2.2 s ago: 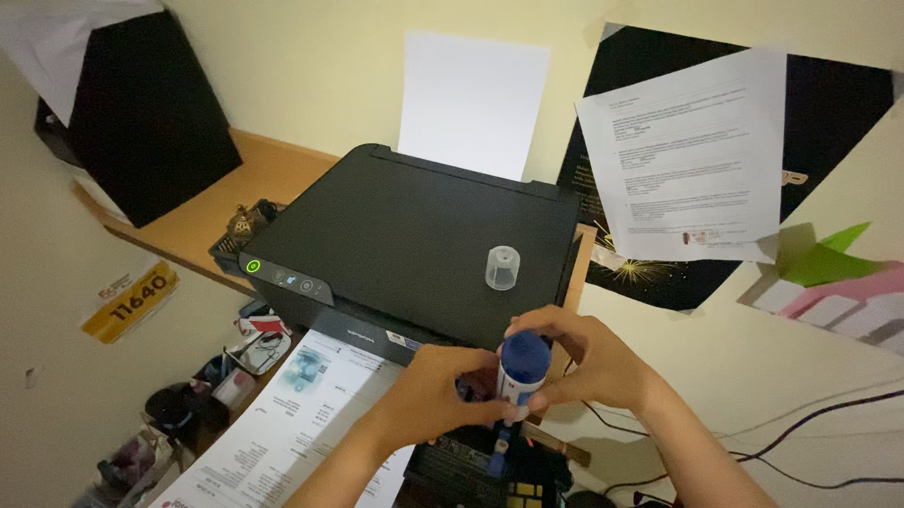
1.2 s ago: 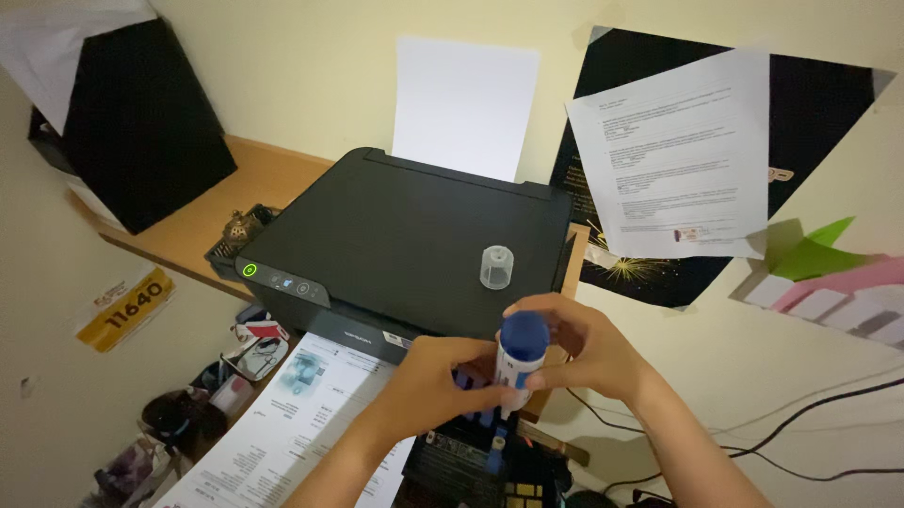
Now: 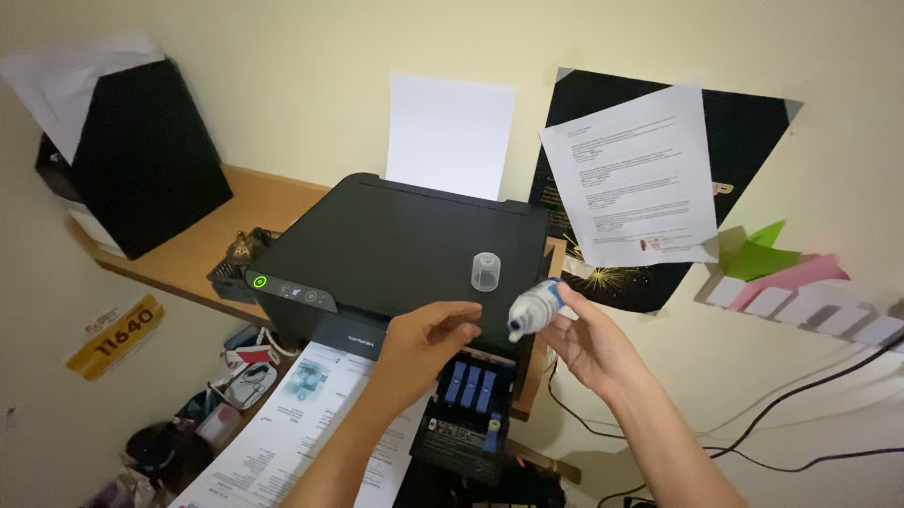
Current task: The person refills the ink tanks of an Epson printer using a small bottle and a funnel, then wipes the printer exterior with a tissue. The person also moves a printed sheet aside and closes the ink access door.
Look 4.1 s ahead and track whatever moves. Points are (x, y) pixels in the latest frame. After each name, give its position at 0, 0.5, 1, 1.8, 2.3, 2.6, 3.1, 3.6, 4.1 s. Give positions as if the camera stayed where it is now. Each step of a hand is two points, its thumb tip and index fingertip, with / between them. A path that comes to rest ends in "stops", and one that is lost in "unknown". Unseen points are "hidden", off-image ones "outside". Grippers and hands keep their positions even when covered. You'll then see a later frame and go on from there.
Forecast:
white and blue ink bottle: (535, 306) (495, 282) (448, 265) (461, 258) stops
clear plastic bottle cap: (484, 271) (484, 271) (484, 271) (499, 186) (451, 193) (453, 204) (450, 216) stops
left hand: (468, 329)/(476, 309) (499, 321)/(491, 268) (457, 281)/(446, 251) (466, 270)/(452, 247) (470, 268)/(467, 243) (473, 268)/(467, 247) (478, 264)/(469, 234) stops
right hand: (563, 285)/(546, 291) (521, 271)/(493, 283) (520, 267)/(525, 259) (512, 188)/(511, 165) (475, 206)/(452, 170) (477, 217)/(450, 187) (472, 234)/(447, 199) (450, 232)/(462, 197) (445, 227)/(481, 206)

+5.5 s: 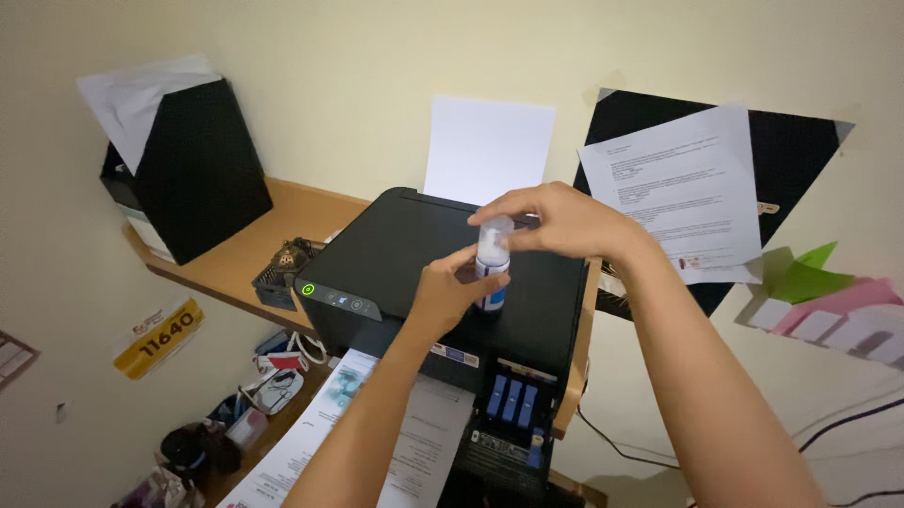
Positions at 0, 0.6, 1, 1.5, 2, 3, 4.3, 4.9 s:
white and blue ink bottle: (492, 278) (493, 277) (490, 277) (492, 276) (492, 270) (491, 265) (514, 281) (514, 281)
clear plastic bottle cap: (496, 236) (496, 237) (494, 235) (494, 234) (495, 230) (496, 229) (522, 235) (522, 235)
left hand: (505, 280)/(495, 246) (505, 281)/(493, 245) (505, 279)/(493, 247) (504, 279)/(491, 242) (505, 272)/(493, 239) (506, 282)/(487, 244) (533, 404)/(533, 377) (522, 418)/(527, 398)
right hand: (496, 252)/(472, 222) (502, 245)/(481, 215) (476, 231)/(475, 196) (486, 246)/(488, 216) (486, 246)/(491, 216) (488, 257)/(497, 213) (549, 421)/(559, 398) (542, 457)/(564, 436)

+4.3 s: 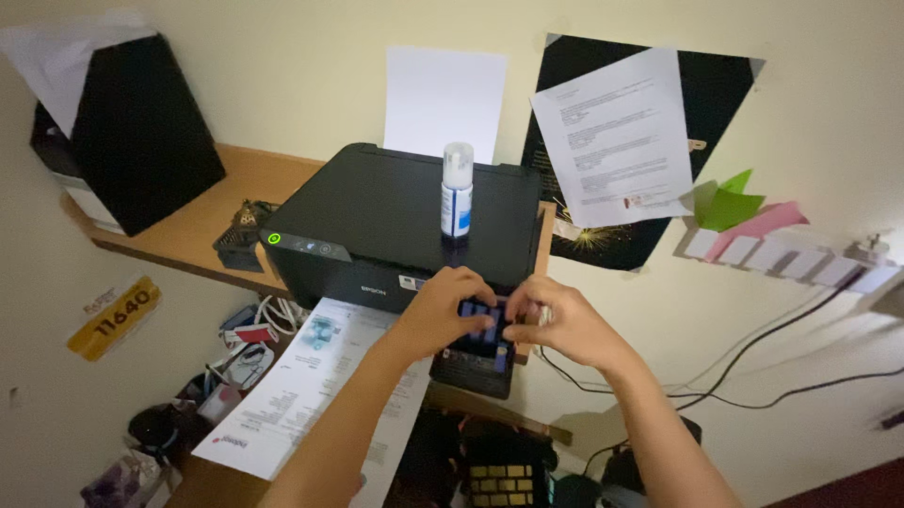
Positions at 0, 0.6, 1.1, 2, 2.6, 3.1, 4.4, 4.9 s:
blue ink tank stopper: (501, 357) hidden hidden (516, 340) (517, 327) (521, 322) (507, 353) (507, 353)
left hand: (491, 329)/(490, 306) (483, 344)/(486, 325) (491, 344)/(489, 328) (503, 313)/(506, 303) (496, 308)/(516, 301) (498, 306)/(516, 304) (476, 260)/(493, 252) (454, 259)/(472, 246)
right hand: (505, 340)/(513, 320) (501, 371)/(519, 351) (509, 368)/(524, 348) (521, 312)/(522, 310) (546, 310)/(519, 296) (542, 308)/(523, 293) (531, 282)/(509, 272) (515, 275)/(494, 269)

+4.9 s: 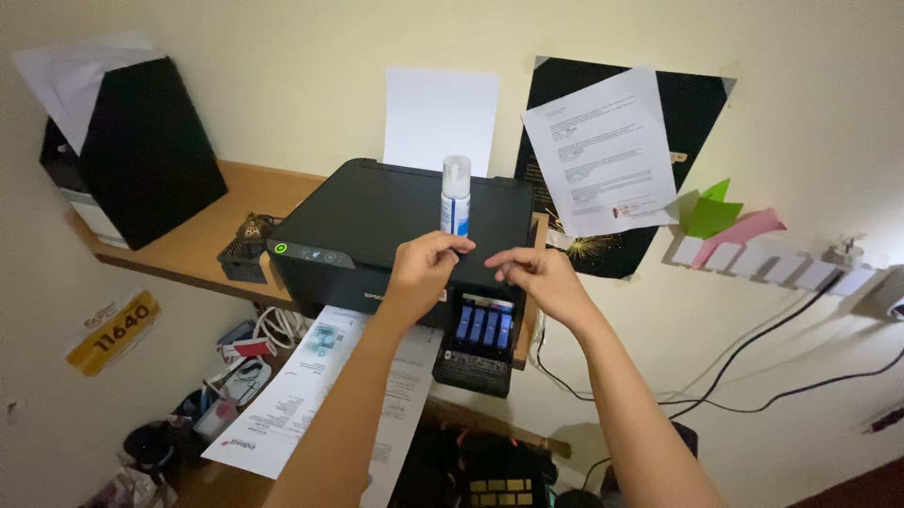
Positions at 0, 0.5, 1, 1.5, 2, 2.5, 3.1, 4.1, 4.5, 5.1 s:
white and blue ink bottle: (455, 213) (455, 213) (455, 213) (455, 213) (455, 213) (455, 213) (455, 213) (452, 204) (377, 220) outside
clear plastic bottle cap: (456, 174) (456, 174) (456, 174) (456, 174) (456, 174) (456, 174) (456, 174) (451, 168) (372, 177) outside
black ink access door: (473, 373) (473, 373) (471, 366) (477, 324) (478, 307) (483, 303) (485, 306) (484, 328) (484, 328) hidden
left hand: (453, 256)/(468, 244) (457, 327)/(467, 297) (453, 404)/(461, 351) (467, 324)/(461, 308) (471, 302)/(466, 285) (481, 297)/(476, 283) (485, 295)/(478, 282) (468, 219)/(448, 190) (401, 225)/(386, 201) (22, 460)/outside
right hand: (508, 270)/(489, 265) (485, 350)/(493, 309) (484, 415)/(491, 370) (491, 332)/(502, 317) (493, 303)/(508, 295) (502, 299)/(504, 282) (503, 297)/(504, 286) (442, 198)/(456, 174) (375, 210)/(387, 184) outside

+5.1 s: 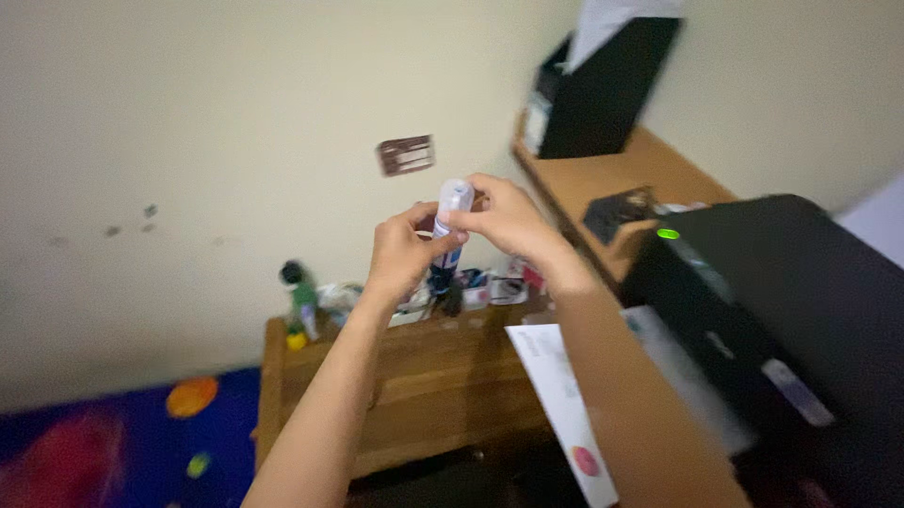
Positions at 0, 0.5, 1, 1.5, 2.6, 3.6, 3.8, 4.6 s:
white and blue ink bottle: (448, 247) (313, 300) (353, 358) (387, 389) (382, 387) (382, 387) hidden hidden
clear plastic bottle cap: (455, 199) (309, 279) (355, 348) (389, 383) (387, 381) (387, 381) hidden hidden
white tissue: hidden (317, 426) (317, 426) (317, 426) (318, 425) (296, 388) (287, 348) (567, 267)
left hand: (464, 238)/(454, 210) (325, 302)/(312, 284) (358, 364)/(350, 349) (373, 401)/(378, 388) (335, 457)/(336, 444) (305, 405)/(305, 406) (295, 354)/(297, 360) (517, 230)/(527, 237)
right hand: (451, 222)/(458, 202) (311, 295)/(311, 273) (358, 364)/(358, 346) (389, 396)/(389, 381) (343, 435)/(343, 431) (326, 399)/(327, 398) (320, 344)/(323, 346) (554, 214)/(555, 207)

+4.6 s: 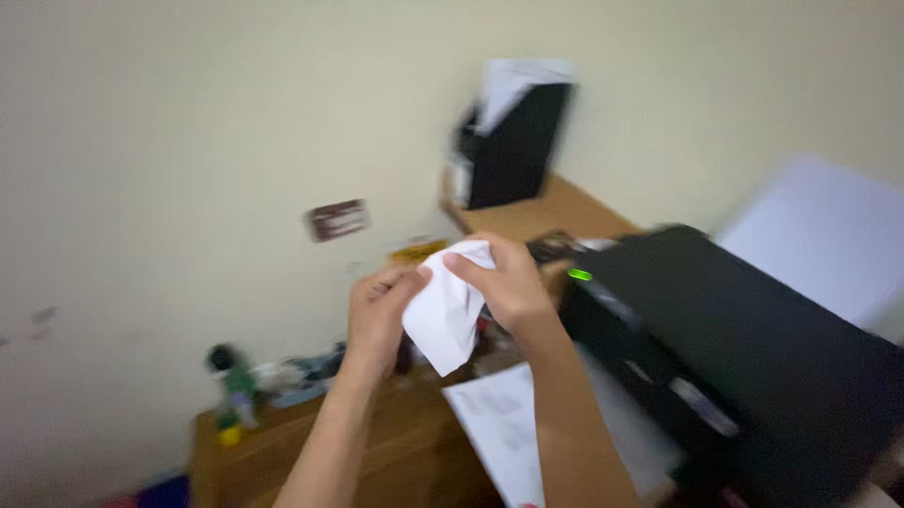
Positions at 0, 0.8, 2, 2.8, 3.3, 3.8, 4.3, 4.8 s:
white tissue: (448, 306) (837, 475) (723, 357) (707, 354) (834, 376) (780, 384) (749, 356) (821, 435)
left hand: (422, 279)/(432, 284) (772, 447)/(763, 418) (646, 362)/(664, 324) (652, 371)/(670, 324) (732, 337)/(731, 320) (740, 357)/(728, 352) (680, 334)/(692, 324) (687, 350)/(697, 344)
right hand: (450, 261)/(452, 254) (781, 462)/(876, 433) (694, 357)/(718, 336) (686, 363)/(692, 336) (865, 370)/(821, 363) (837, 373)/(845, 357) (691, 369)/(692, 339) (767, 463)/(755, 420)

